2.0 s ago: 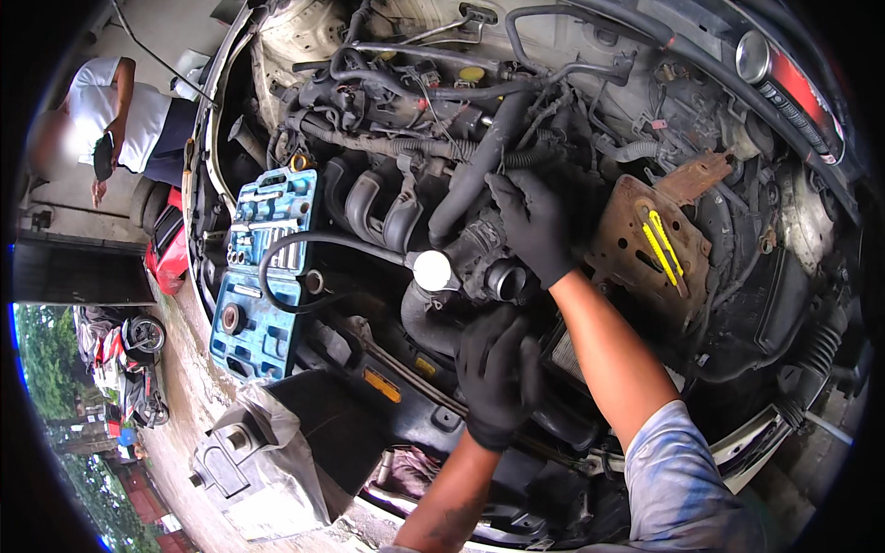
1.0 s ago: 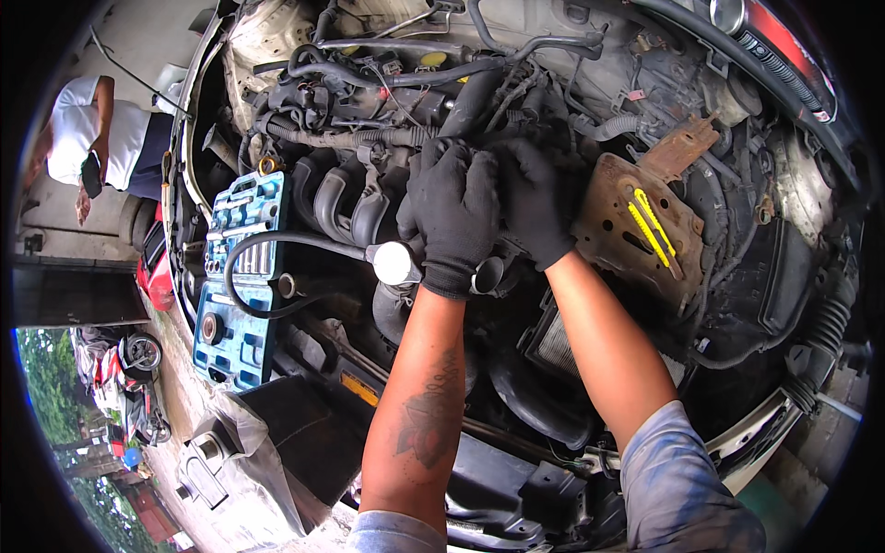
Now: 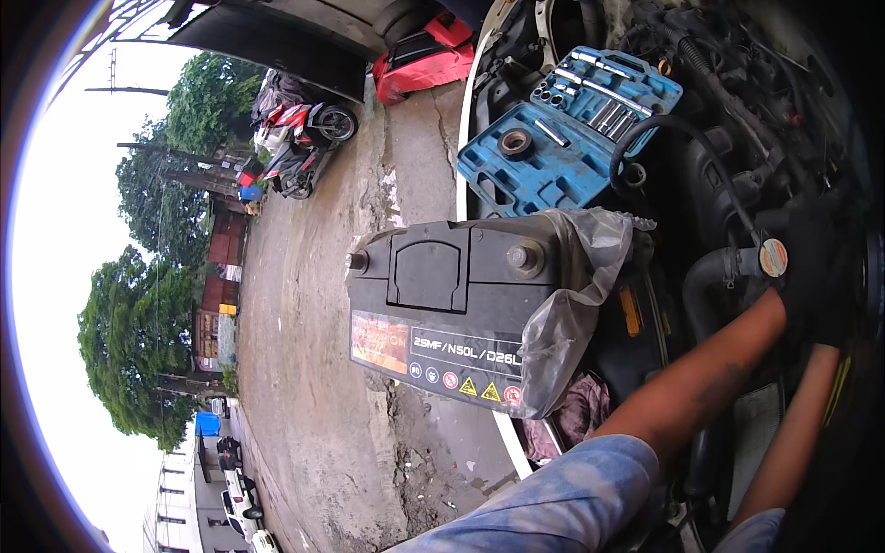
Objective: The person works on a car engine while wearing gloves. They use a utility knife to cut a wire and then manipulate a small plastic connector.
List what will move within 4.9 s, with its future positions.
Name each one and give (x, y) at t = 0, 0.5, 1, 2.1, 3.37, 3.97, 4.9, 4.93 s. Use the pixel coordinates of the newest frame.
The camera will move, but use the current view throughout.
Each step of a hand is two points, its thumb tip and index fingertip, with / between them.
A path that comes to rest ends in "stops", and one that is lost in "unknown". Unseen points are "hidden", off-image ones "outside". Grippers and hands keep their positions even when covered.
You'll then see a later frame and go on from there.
left hand: (839, 237)/(839, 194) (838, 246)/(833, 237) (831, 272)/(827, 251) (822, 268)/(827, 258) (829, 279)/(835, 269) (825, 272)/(830, 262) stops

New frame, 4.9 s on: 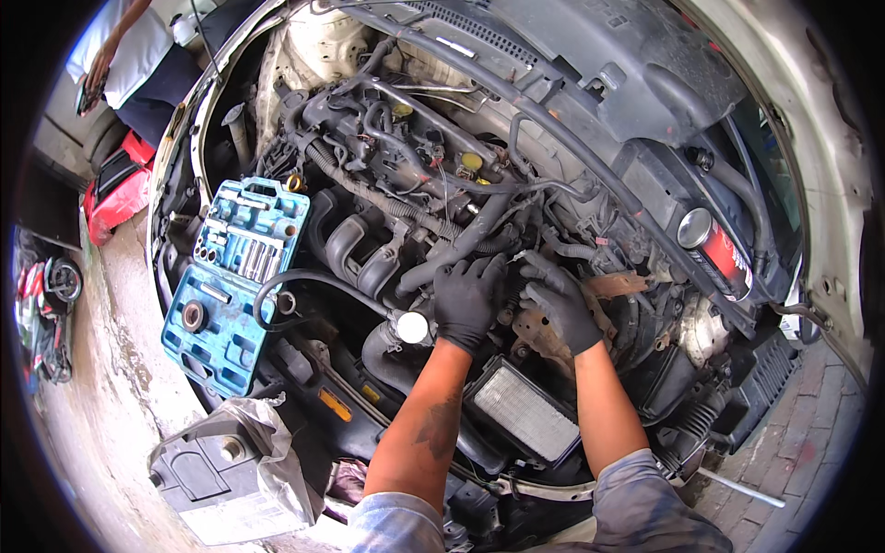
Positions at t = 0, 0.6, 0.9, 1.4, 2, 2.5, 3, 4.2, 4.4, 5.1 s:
yellow utility knife: hidden hidden hidden (577, 318) (587, 311) (579, 324) (516, 289) (521, 289) (525, 286) (542, 278)
thin wire with small connector: (514, 259) (508, 264) (507, 259) (508, 256) (508, 260) (511, 261) (496, 261) (493, 266) stops
left hand: (500, 276)/(500, 260) (501, 277)/(498, 264) (495, 276)/(493, 265) (495, 274)/(493, 261) (499, 275)/(494, 268) (502, 274)/(496, 266) (487, 286)/(487, 258) (481, 283)/(482, 272) stops
right hand: (531, 286)/(529, 253) (516, 271)/(509, 263) (539, 291)/(531, 295) (572, 328)/(590, 308) (583, 316)/(608, 297) (574, 338)/(581, 327) (504, 303)/(513, 276) (501, 304)/(505, 280) (502, 301)/(507, 272) (522, 288)/(521, 275)

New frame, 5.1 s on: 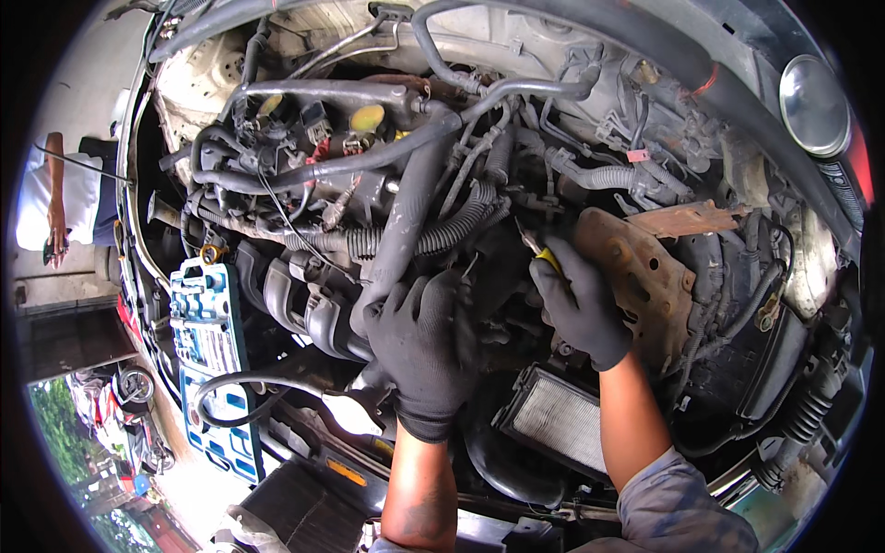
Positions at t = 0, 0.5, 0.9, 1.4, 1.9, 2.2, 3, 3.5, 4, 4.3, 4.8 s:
yellow utility knife: (546, 259) (514, 310) (504, 325) (522, 309) (533, 304) (580, 321) (528, 298) (555, 300) (544, 324) (519, 301) (525, 303)
thin wire with small connector: (469, 267) (472, 274) (476, 273) (483, 282) (503, 271) (495, 273) (490, 276) (513, 269) (498, 269) stops
left hand: (456, 303)/(454, 277) (464, 308)/(459, 275) (469, 319)/(455, 277) (467, 313)/(466, 277) (477, 312)/(477, 274) (473, 315)/(476, 280) (466, 313)/(468, 279) (488, 308)/(481, 277) (478, 313)/(474, 277) (473, 314)/(468, 278) (468, 315)/(468, 277)
right hand: (527, 273)/(523, 250) (481, 315)/(474, 258) (471, 323)/(454, 264) (486, 315)/(476, 263) (511, 293)/(506, 244) (559, 285)/(552, 220) (492, 303)/(478, 261) (526, 283)/(530, 242) (515, 311)/(510, 248) (487, 306)/(481, 259) (488, 303)/(487, 259)

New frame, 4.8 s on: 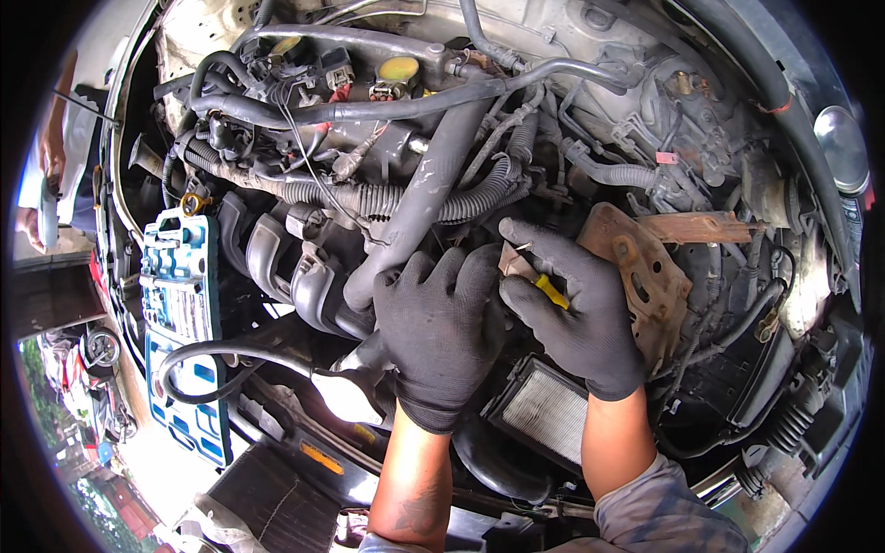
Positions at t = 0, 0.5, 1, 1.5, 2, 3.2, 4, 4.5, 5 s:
yellow utility knife: (548, 288) (541, 288) (557, 285) (595, 330) (625, 271) (639, 290) (618, 275) (573, 294) (558, 247)
thin wire with small connector: (517, 249) (514, 249) (522, 248) (522, 245) (521, 250) (515, 264) (468, 238) (509, 258) (503, 254)
left hand: (478, 295)/(485, 254) (485, 300)/(483, 250) (491, 289)/(492, 252) (487, 287)/(492, 258) (483, 285)/(496, 255) (485, 294)/(492, 251) (462, 268)/(461, 245) (477, 290)/(496, 221) (482, 294)/(490, 256)
right hand: (507, 284)/(508, 236) (502, 284)/(500, 241) (524, 270)/(529, 227) (577, 277)/(575, 232) (599, 250)/(605, 227) (546, 247)/(508, 261) (606, 278)/(617, 250) (536, 249)/(511, 246) (514, 230)/(511, 216)

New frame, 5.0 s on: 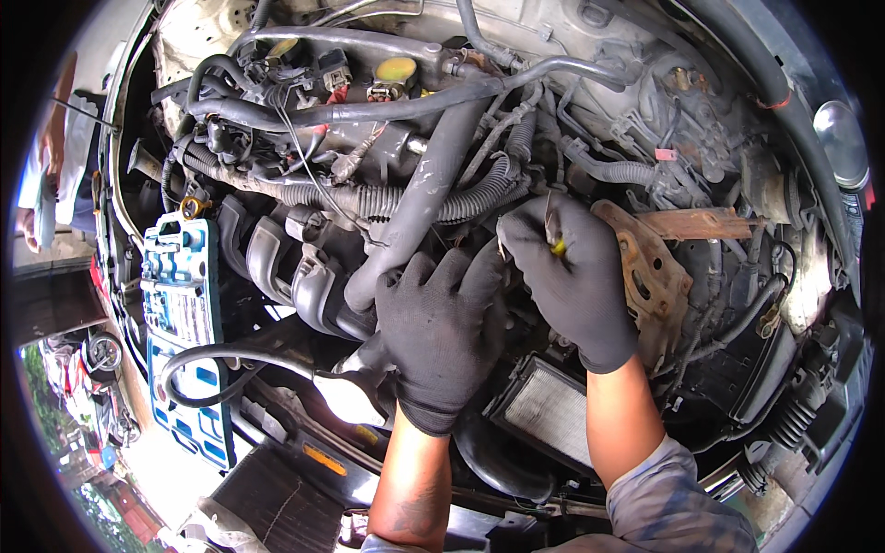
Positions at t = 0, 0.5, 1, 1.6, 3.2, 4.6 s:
yellow utility knife: (557, 246) (539, 261) (532, 257) (603, 253) (545, 293) (541, 291)
thin wire with small connector: (502, 253) (483, 252) (478, 272) (504, 258) (506, 270) (505, 267)
left hand: (481, 293)/(489, 255) (473, 306)/(472, 277) (471, 308)/(472, 276) (479, 295)/(477, 288) (488, 294)/(484, 267) (484, 296)/(487, 263)
right hand: (513, 229)/(509, 215) (499, 293)/(461, 223) (484, 308)/(445, 243) (596, 221)/(601, 174) (509, 305)/(505, 216) (506, 310)/(490, 243)

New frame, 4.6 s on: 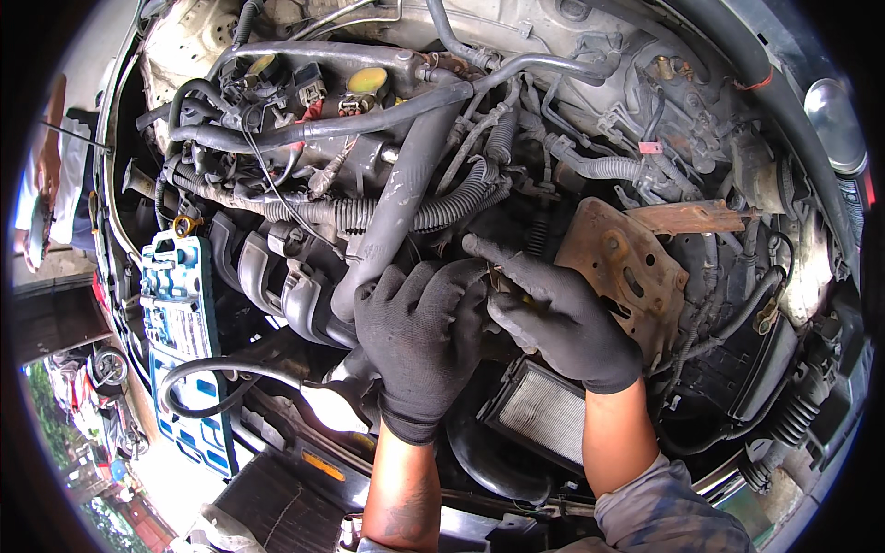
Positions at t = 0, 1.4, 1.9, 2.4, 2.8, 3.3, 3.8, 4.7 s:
yellow utility knife: (523, 296) (546, 287) (507, 296) (506, 300) (506, 302) (506, 301) (506, 300) (531, 333)
thin wire with small connector: (488, 272) (494, 277) (485, 272) (489, 279) (481, 274) (486, 278) (484, 276) (470, 286)
left hand: (468, 302)/(469, 269) (474, 294)/(478, 269) (464, 300)/(467, 272) (459, 299)/(461, 277) (464, 300)/(463, 272) (451, 289)/(456, 275) (471, 300)/(469, 269) (455, 305)/(454, 284)
right hand: (490, 315)/(473, 249) (499, 290)/(496, 219) (488, 306)/(478, 225) (565, 225)/(563, 178) (483, 310)/(473, 236) (563, 255)/(555, 213) (480, 314)/(469, 245) (516, 268)/(493, 255)

